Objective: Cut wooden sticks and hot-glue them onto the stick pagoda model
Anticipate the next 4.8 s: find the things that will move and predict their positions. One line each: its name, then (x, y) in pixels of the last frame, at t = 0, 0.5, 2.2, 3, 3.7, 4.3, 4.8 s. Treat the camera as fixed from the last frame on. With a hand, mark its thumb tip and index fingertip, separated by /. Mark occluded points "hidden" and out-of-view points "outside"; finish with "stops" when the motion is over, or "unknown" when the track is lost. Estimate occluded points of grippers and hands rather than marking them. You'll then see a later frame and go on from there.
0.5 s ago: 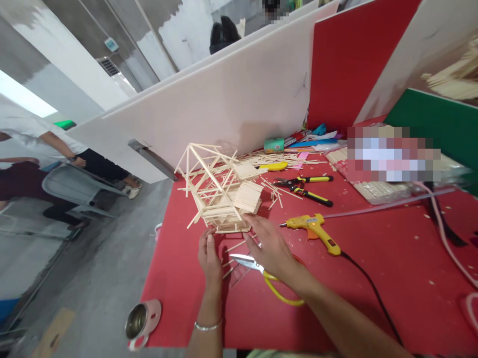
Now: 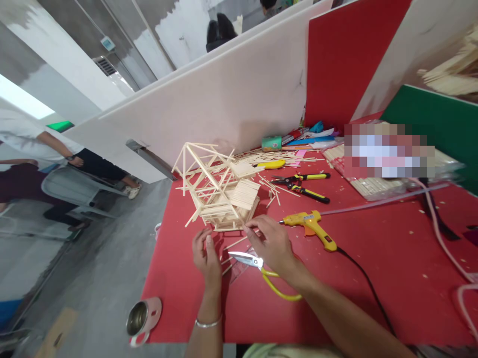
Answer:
yellow hot glue gun: (310, 223) (310, 223) (266, 214) (300, 219) (298, 220) (304, 225) (304, 225)
left hand: (208, 238)/(212, 232) (214, 238)/(215, 234) (224, 243)/(224, 236) (223, 244)/(223, 237) (227, 241)/(227, 235) (221, 226)/(223, 221) (219, 224)/(219, 218)
right hand: (249, 228)/(248, 230) (290, 227)/(286, 221) (272, 228)/(278, 226) (303, 238)/(311, 233) (300, 226)/(302, 217) (246, 236)/(235, 218) (241, 239)/(229, 219)

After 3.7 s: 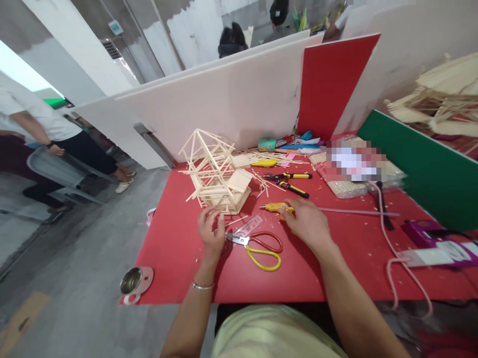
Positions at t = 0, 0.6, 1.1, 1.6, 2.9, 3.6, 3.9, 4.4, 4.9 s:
short wooden stick: hidden hidden hidden (259, 193) (228, 214) (232, 199) (232, 197) (229, 194) (229, 194)
left hand: (221, 217)/(222, 213) (218, 204)/(219, 201) (216, 203)/(216, 199) (215, 207)/(216, 203) (199, 207)/(202, 208) (230, 193)/(232, 199) (230, 194)/(231, 200) (227, 191)/(226, 198) (227, 191)/(227, 199)
right hand: (283, 210)/(286, 204) (238, 216)/(229, 200) (233, 217)/(225, 201) (265, 186)/(265, 188) (229, 211)/(225, 215) (239, 204)/(232, 200) (239, 202)/(234, 200) (235, 198)/(233, 196) (235, 200)/(232, 197)

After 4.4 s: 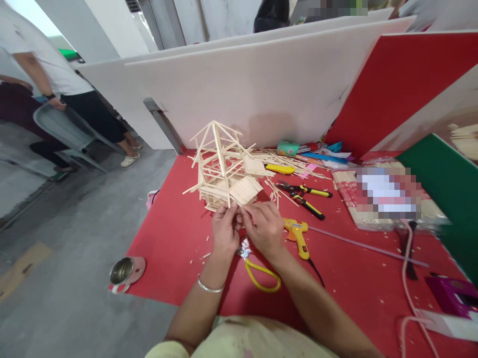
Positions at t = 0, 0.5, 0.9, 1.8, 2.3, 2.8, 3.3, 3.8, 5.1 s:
short wooden stick: (239, 206) (239, 205) (239, 205) (242, 219) (227, 232) hidden hidden hidden hidden
thin wooden stick: hidden hidden hidden hidden (215, 250) (231, 233) (241, 210) (242, 213) (258, 228)
left hand: (238, 203)/(235, 209) (238, 203)/(235, 209) (239, 202)/(235, 208) (232, 220)/(231, 221) (211, 251)/(212, 253) (230, 231)/(228, 232) (241, 209)/(237, 213) (244, 211)/(238, 215) (262, 231)/(260, 230)
right hand: (245, 212)/(243, 210) (245, 213)/(242, 209) (245, 213)/(242, 209) (254, 222)/(251, 225) (238, 231)/(239, 233) (235, 246)/(234, 239) (249, 220)/(245, 216) (250, 224)/(248, 219) (313, 214)/(308, 211)

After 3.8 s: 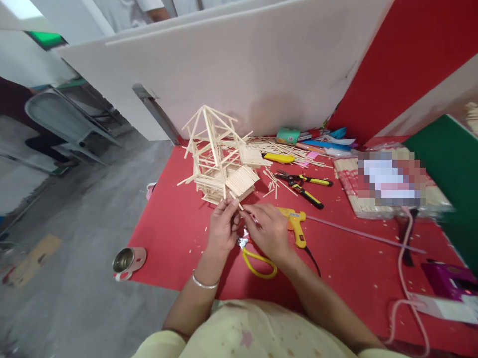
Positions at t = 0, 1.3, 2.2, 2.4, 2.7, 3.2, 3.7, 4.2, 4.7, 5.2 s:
scissors with yellow and red handles: (246, 248) (246, 248) (246, 248) (246, 248) (246, 248) (246, 247) (258, 244) (319, 217) (309, 202) (308, 199)
thin wooden stick: (238, 204) (254, 219) (259, 209) (263, 206) (252, 207) (241, 213) (226, 223) (293, 196) (290, 180) (287, 178)
left hand: (240, 201)/(234, 206) (258, 221)/(257, 220) (265, 210)/(262, 208) (268, 207)/(264, 207) (257, 208)/(255, 208) (245, 213)/(243, 213) (229, 226)/(227, 222) (298, 197)/(299, 195) (291, 184)/(296, 186) (291, 181)/(292, 185)
right hand: (246, 214)/(244, 209) (311, 203)/(307, 200) (297, 181)/(298, 172) (286, 165)/(285, 158) (282, 163)/(281, 155) (265, 252)/(256, 242) (272, 257)/(267, 234) (321, 230)/(324, 203) (313, 207)/(312, 189) (308, 202)/(307, 189)

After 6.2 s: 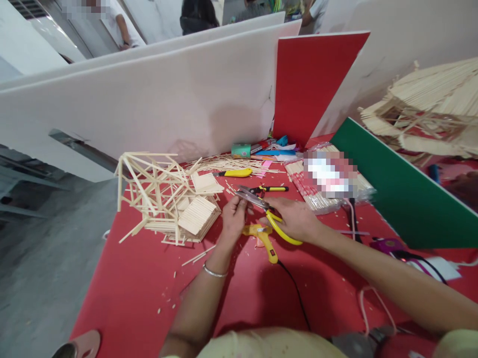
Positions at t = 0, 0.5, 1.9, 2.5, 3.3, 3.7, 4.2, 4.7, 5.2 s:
scissors with yellow and red handles: (267, 209) (267, 210) (271, 211) (272, 208) (270, 210) (269, 209) (269, 200) (259, 198) (259, 198)
thin wooden stick: (241, 197) (242, 197) (244, 200) (251, 202) (245, 201) (250, 201) (254, 204) (221, 247) (198, 237)
left hand: (246, 198)/(249, 205) (248, 198)/(249, 207) (250, 203)/(253, 207) (249, 204)/(253, 202) (248, 202)/(251, 203) (247, 201)/(248, 201) (252, 207)/(249, 206) (214, 242)/(216, 241) (188, 243)/(190, 244)
right hand: (262, 220)/(264, 200) (262, 220)/(261, 204) (267, 223)/(267, 203) (268, 218)/(267, 205) (265, 220)/(263, 204) (264, 215)/(266, 208) (267, 204)/(271, 190) (237, 254)/(236, 241) (206, 245)/(203, 242)

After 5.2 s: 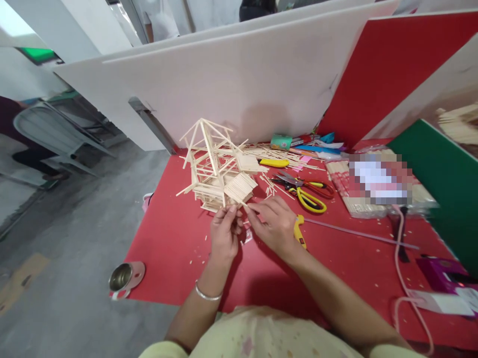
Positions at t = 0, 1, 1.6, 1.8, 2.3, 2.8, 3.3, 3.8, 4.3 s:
scissors with yellow and red handles: (299, 186) (299, 186) (303, 185) (302, 183) (295, 167) stops
black and yellow cutting pliers: (297, 189) (297, 189) (297, 189) (297, 189) (297, 189) (297, 186) (317, 174) (305, 191) (301, 192)
thin wooden stick: (243, 205) (259, 214) (275, 200) (273, 199) (276, 192) (276, 191) (282, 186) (290, 185) (287, 185)
left hand: (236, 207)/(234, 210) (263, 214)/(262, 215) (280, 205)/(276, 203) (279, 204)/(274, 202) (281, 196)/(277, 196) (282, 195)/(278, 195) (288, 188)/(283, 188) (295, 190)/(295, 190) (291, 189)/(295, 191)
right hand: (251, 213)/(247, 210) (274, 226)/(272, 226) (309, 198)/(310, 182) (305, 188)/(310, 173) (303, 173)/(300, 164) (307, 196)/(305, 189) (315, 185)/(310, 180) (317, 208)/(313, 183) (311, 205)/(307, 187)

